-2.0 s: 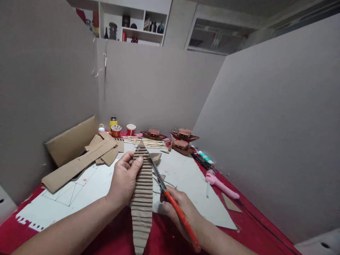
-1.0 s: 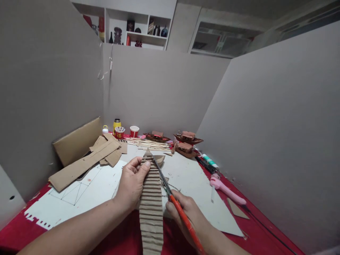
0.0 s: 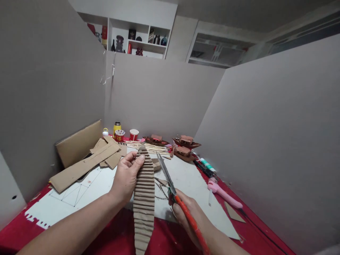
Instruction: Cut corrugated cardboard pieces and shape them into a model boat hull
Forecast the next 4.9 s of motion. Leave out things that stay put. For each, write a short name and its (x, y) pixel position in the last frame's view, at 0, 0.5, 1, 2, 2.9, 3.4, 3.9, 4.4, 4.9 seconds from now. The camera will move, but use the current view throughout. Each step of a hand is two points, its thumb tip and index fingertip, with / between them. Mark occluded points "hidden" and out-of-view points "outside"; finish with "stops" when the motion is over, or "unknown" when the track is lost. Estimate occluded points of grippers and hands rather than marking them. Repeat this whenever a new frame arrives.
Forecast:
leaf-shaped corrugated cardboard piece: (144, 198) (147, 202) (147, 205) (147, 206) (114, 184) (147, 195) (148, 178) (152, 159) (150, 165)
scissors with orange and green handles: (174, 196) (171, 201) (172, 201) (169, 201) (172, 228) (175, 229) stops
left hand: (147, 155)/(145, 158) (152, 160)/(149, 162) (152, 162)/(149, 166) (151, 162)/(148, 165) (133, 147)/(132, 147) (175, 168)/(178, 167) (164, 160)/(161, 162) (139, 153)/(140, 154) (142, 158)/(143, 159)
right hand: (170, 201)/(172, 207) (165, 209)/(167, 213) (164, 209)/(166, 208) (162, 207)/(171, 217) (185, 243)/(189, 243) (174, 171)/(169, 173) (165, 162)/(166, 166) (161, 152)/(166, 153) (160, 157)/(161, 154)

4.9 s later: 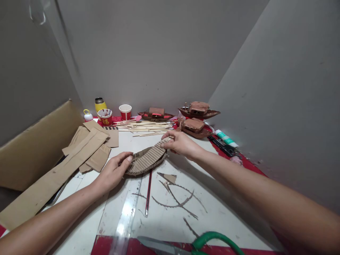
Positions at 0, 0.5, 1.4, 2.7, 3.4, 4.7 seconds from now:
leaf-shaped corrugated cardboard piece: (148, 159) (146, 165) (155, 164) (157, 198) (147, 206) (152, 198)
cardboard boat hull: (146, 166) (147, 169) (158, 170) (161, 201) (151, 208) (157, 201)
left hand: (133, 158)/(136, 156) (135, 168)/(138, 157) (139, 169)/(142, 159) (156, 186)/(157, 171) (156, 177)/(158, 168) (158, 167)/(159, 168)
right hand: (160, 146)/(162, 141) (158, 152)/(155, 145) (167, 146)/(163, 142) (161, 171)/(156, 166) (158, 174)/(157, 180) (165, 164)/(163, 170)

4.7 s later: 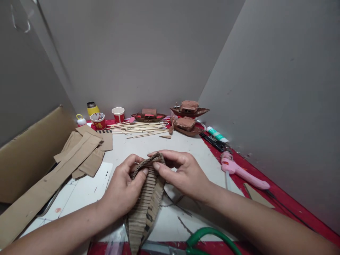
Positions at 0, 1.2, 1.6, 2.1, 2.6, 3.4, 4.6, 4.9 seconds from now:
leaf-shaped corrugated cardboard piece: (142, 200) (143, 190) (144, 194) (142, 197) (142, 195) (157, 143) (152, 188) (150, 194)
cardboard boat hull: (146, 202) (147, 193) (147, 198) (147, 200) (146, 198) (159, 146) (153, 192) (150, 198)
left hand: (148, 168)/(150, 169) (146, 161)/(152, 157) (148, 165)/(154, 164) (148, 165)/(154, 167) (145, 166)/(151, 166) (135, 147)/(136, 142) (146, 163)/(151, 157) (146, 167)/(154, 150)
right hand: (155, 164)/(153, 171) (156, 162)/(153, 163) (155, 166)/(150, 168) (156, 162)/(159, 171) (155, 162)/(153, 167) (176, 131)/(178, 136) (153, 160)/(145, 158) (151, 162)/(147, 165)

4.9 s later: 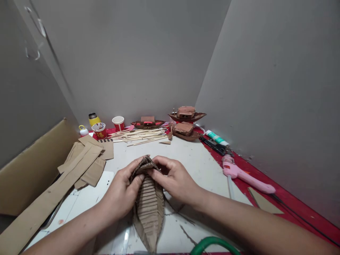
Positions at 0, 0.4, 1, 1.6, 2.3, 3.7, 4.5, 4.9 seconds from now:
leaf-shaped corrugated cardboard piece: (148, 201) (145, 204) (143, 214) (148, 210) (145, 205) (109, 156) (142, 207) (146, 210)
cardboard boat hull: (149, 205) (146, 209) (145, 217) (149, 215) (146, 209) (109, 157) (145, 209) (149, 211)
left hand: (144, 174)/(152, 158) (144, 177)/(152, 157) (144, 180)/(149, 178) (149, 179)/(153, 175) (151, 179)/(153, 174) (125, 159)/(125, 155) (151, 181)/(156, 177) (151, 186)/(155, 176)
right hand: (149, 169)/(145, 172) (151, 169)/(148, 162) (152, 173)/(149, 175) (154, 171)/(148, 171) (151, 170)/(150, 172) (144, 170)/(142, 174) (156, 173)/(155, 178) (150, 176)/(154, 181)

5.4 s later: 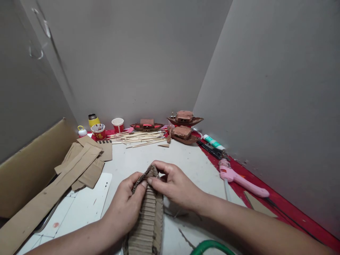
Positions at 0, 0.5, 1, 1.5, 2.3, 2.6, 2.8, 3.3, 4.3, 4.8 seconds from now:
cardboard boat hull: (148, 215) (149, 212) (146, 213) (150, 216) (149, 212) (149, 212) (148, 211) (150, 215) (150, 209) (150, 208)
left hand: (151, 180)/(155, 183) (150, 179)/(153, 180) (147, 177)/(152, 175) (148, 182)/(153, 175) (145, 177)/(149, 181) (144, 178)/(147, 182) (145, 176)/(148, 180) (149, 178)/(152, 183) (147, 175)/(150, 178) (146, 174)/(149, 177)
right hand: (148, 180)/(152, 181) (151, 173)/(160, 182) (154, 172)/(148, 167) (154, 168)/(151, 171) (151, 175)/(148, 160) (151, 177)/(152, 181) (151, 175)/(150, 178) (152, 172)/(155, 181) (152, 172)/(148, 176) (152, 172)/(150, 176)

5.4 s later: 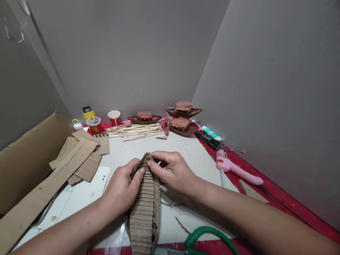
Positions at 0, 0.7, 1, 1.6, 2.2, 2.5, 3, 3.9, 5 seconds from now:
leaf-shaped corrugated cardboard piece: (143, 204) (139, 188) (138, 188) (142, 173) (144, 182) (145, 176) (147, 164) (140, 175) (147, 199)
cardboard boat hull: (146, 205) (143, 190) (141, 190) (145, 176) (144, 184) (144, 186) (147, 165) (140, 176) (149, 204)
left hand: (145, 167)/(147, 174) (147, 164)/(151, 165) (145, 165)/(148, 165) (146, 170)/(145, 173) (134, 182)/(137, 187) (134, 179)/(139, 174) (141, 153)/(139, 146) (133, 152)/(135, 150) (148, 172)/(155, 172)
right hand: (149, 162)/(149, 171) (155, 150)/(155, 156) (156, 153)/(155, 160) (158, 148)/(154, 150) (152, 181)/(139, 159) (151, 183)/(148, 187) (145, 164)/(143, 160) (138, 169)/(137, 165) (145, 164)/(145, 167)

